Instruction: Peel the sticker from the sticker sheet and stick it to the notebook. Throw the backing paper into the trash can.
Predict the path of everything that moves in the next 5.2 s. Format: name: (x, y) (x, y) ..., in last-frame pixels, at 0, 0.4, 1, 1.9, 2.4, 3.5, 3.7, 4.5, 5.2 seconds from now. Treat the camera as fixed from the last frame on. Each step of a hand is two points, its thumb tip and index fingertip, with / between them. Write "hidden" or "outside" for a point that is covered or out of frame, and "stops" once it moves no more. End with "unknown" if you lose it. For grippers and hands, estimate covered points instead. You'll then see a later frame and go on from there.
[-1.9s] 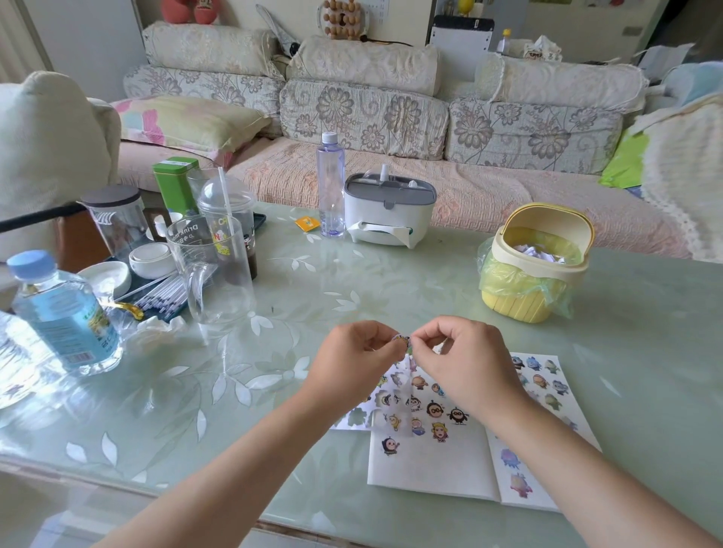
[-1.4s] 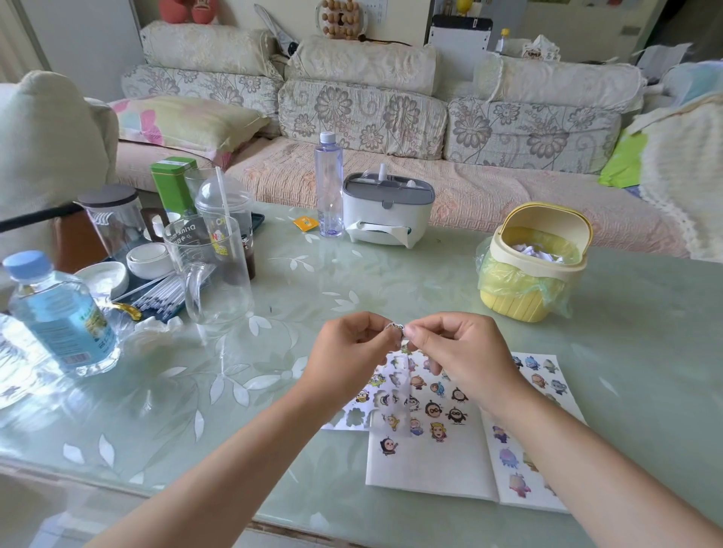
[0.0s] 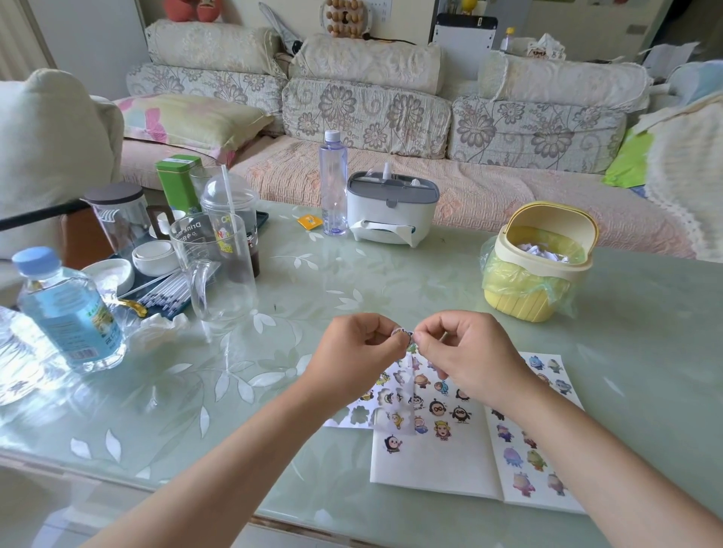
yellow cartoon sticker: (403, 332) (407, 340) (410, 329) (452, 317) (475, 310) (475, 276) (471, 273) (456, 342) (436, 361)
small white backing paper: hidden hidden hidden hidden (482, 317) (528, 244) hidden hidden hidden
left hand: (403, 336)/(403, 350) (410, 343)/(405, 355) (408, 328)/(408, 334) (428, 328)/(431, 340) (476, 312)/(478, 325) (457, 272)/(465, 281) (457, 271)/(461, 279) (424, 321)/(434, 335) (425, 354)/(427, 372)
right hand: (415, 336)/(414, 348) (424, 346)/(438, 367) (419, 330)/(415, 345) (436, 324)/(434, 334) (481, 316)/(476, 317) (527, 232)/(527, 227) (499, 261)/(496, 281) (468, 336)/(470, 354) (443, 352)/(442, 361)

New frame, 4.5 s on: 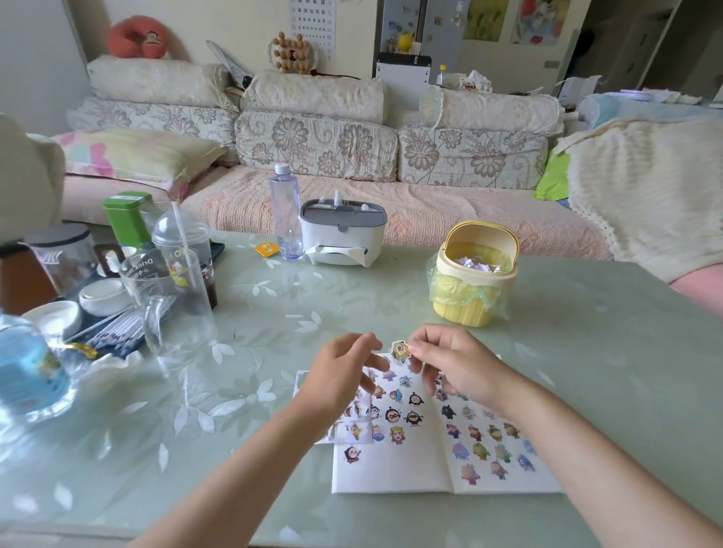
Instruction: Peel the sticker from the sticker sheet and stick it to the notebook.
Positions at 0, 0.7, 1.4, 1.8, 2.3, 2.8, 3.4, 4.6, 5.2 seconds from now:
yellow cartoon sticker: (400, 351) (382, 369) (384, 455) (375, 458) stops
left hand: (370, 335)/(382, 347) (372, 365)/(375, 381) (338, 408)/(351, 382) (359, 430)/(365, 390) (355, 434)/(371, 416) (363, 488)/(375, 455) (366, 496)/(375, 470) (376, 503)/(380, 467) (364, 473)/(371, 464)
right hand: (410, 344)/(412, 361) (388, 362)/(389, 370) (380, 447)/(389, 454) (370, 446)/(378, 450) (368, 450)/(377, 437) (396, 492)/(380, 470) (397, 500)/(384, 474) (393, 510)/(378, 457) (396, 482)/(383, 469)

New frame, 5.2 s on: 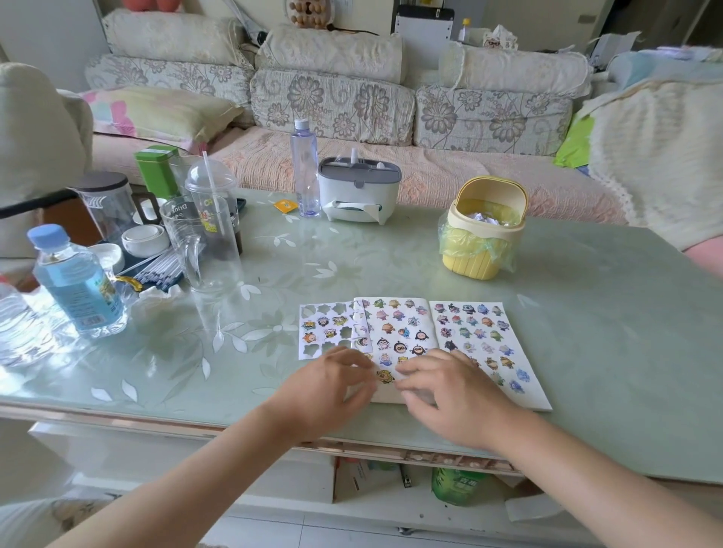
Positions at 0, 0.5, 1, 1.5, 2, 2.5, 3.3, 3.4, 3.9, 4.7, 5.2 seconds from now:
white sheet of cartoon stickers: (332, 328) (332, 319) (329, 312) (348, 298) (367, 279) (374, 290) (380, 277) (383, 277) (375, 262) (356, 258) (356, 258)
left hand: (376, 381)/(381, 379) (338, 352)/(341, 320) (344, 339)/(344, 322) (345, 308)/(353, 298) (366, 293)/(357, 291) (358, 288)/(368, 286) (370, 278)/(373, 287) (375, 278)/(377, 286) (378, 281)/(384, 287) (359, 266)/(353, 274) (362, 278)/(365, 284)
right hand: (403, 390)/(391, 384) (363, 347)/(358, 320) (371, 330)/(359, 329) (400, 309)/(376, 305) (373, 293)/(369, 278) (372, 293)/(372, 291) (382, 272)/(380, 269) (379, 273)/(376, 270) (385, 276)/(380, 279) (389, 267)/(385, 272) (370, 283)/(369, 284)

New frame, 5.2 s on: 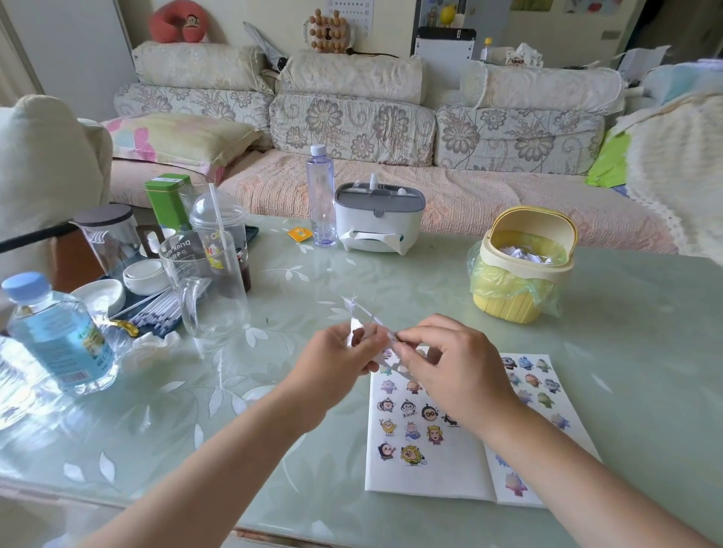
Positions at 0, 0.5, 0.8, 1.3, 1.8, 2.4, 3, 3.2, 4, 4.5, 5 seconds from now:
white sheet of cartoon stickers: (380, 337) (383, 332) (381, 334) (383, 337) (384, 339) (392, 342) (406, 353) (403, 351) (395, 361) (403, 376) (393, 400)
left hand: (384, 335)/(388, 342) (400, 345)/(394, 359) (395, 343)/(397, 355) (388, 339)/(393, 347) (389, 342)/(389, 356) (383, 338)/(392, 350) (401, 355)/(388, 352) (402, 352)/(404, 354) (398, 346)/(400, 354) (395, 350)/(390, 343) (375, 372)/(365, 334)
right hand: (395, 345)/(392, 343) (406, 340)/(400, 344) (407, 339)/(404, 341) (399, 341)/(397, 350) (402, 346)/(400, 356) (412, 334)/(402, 306) (417, 323)/(433, 323) (415, 329)/(423, 332) (413, 345)/(415, 352) (411, 338)/(411, 344) (395, 368)/(393, 374)

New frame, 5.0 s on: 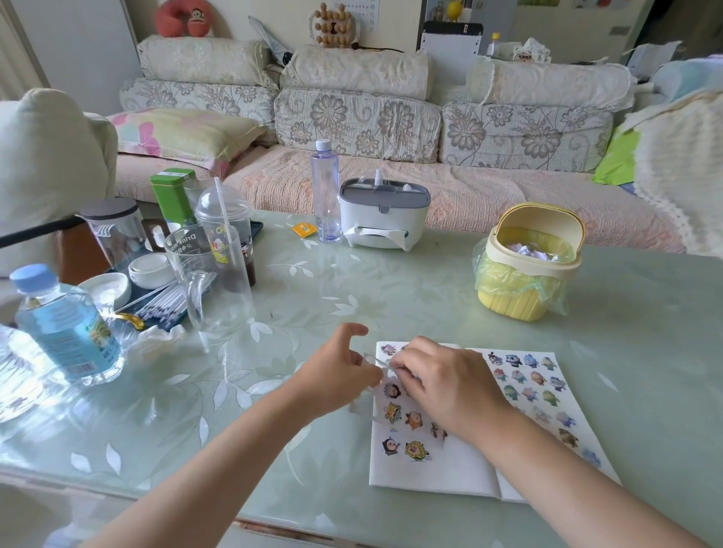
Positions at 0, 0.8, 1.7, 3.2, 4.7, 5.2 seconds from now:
white sheet of cartoon stickers: (398, 395) (402, 410) (427, 396) stops
small yellow-green cartoon sticker: hidden hidden (421, 348) (437, 346) stops
left hand: (380, 368)/(370, 330) (389, 395)/(395, 373) (410, 344)/(411, 336) (432, 343)/(436, 354) (427, 340)/(426, 346) (437, 338)/(438, 348)
right hand: (400, 364)/(398, 370) (406, 374)/(406, 380) (436, 346)/(422, 328) (443, 339)/(441, 353) (444, 336)/(440, 352) (443, 336)/(437, 348)

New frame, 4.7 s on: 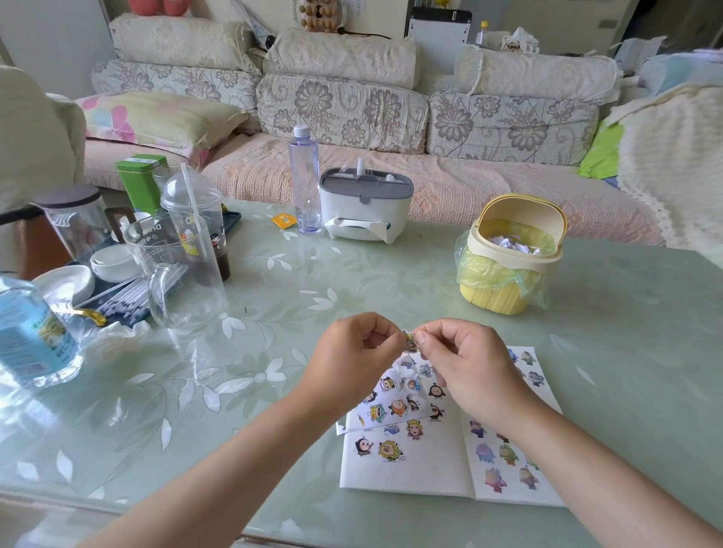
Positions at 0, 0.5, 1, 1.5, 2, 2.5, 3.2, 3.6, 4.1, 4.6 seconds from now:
left hand: (402, 336)/(401, 342) (411, 334)/(413, 345) (399, 341)/(402, 354) (400, 331)/(409, 346) (409, 334)/(415, 342) (405, 342)/(408, 356) (403, 344)/(405, 356) (403, 338)/(408, 349) (401, 335)/(401, 342) (404, 340)/(406, 347)

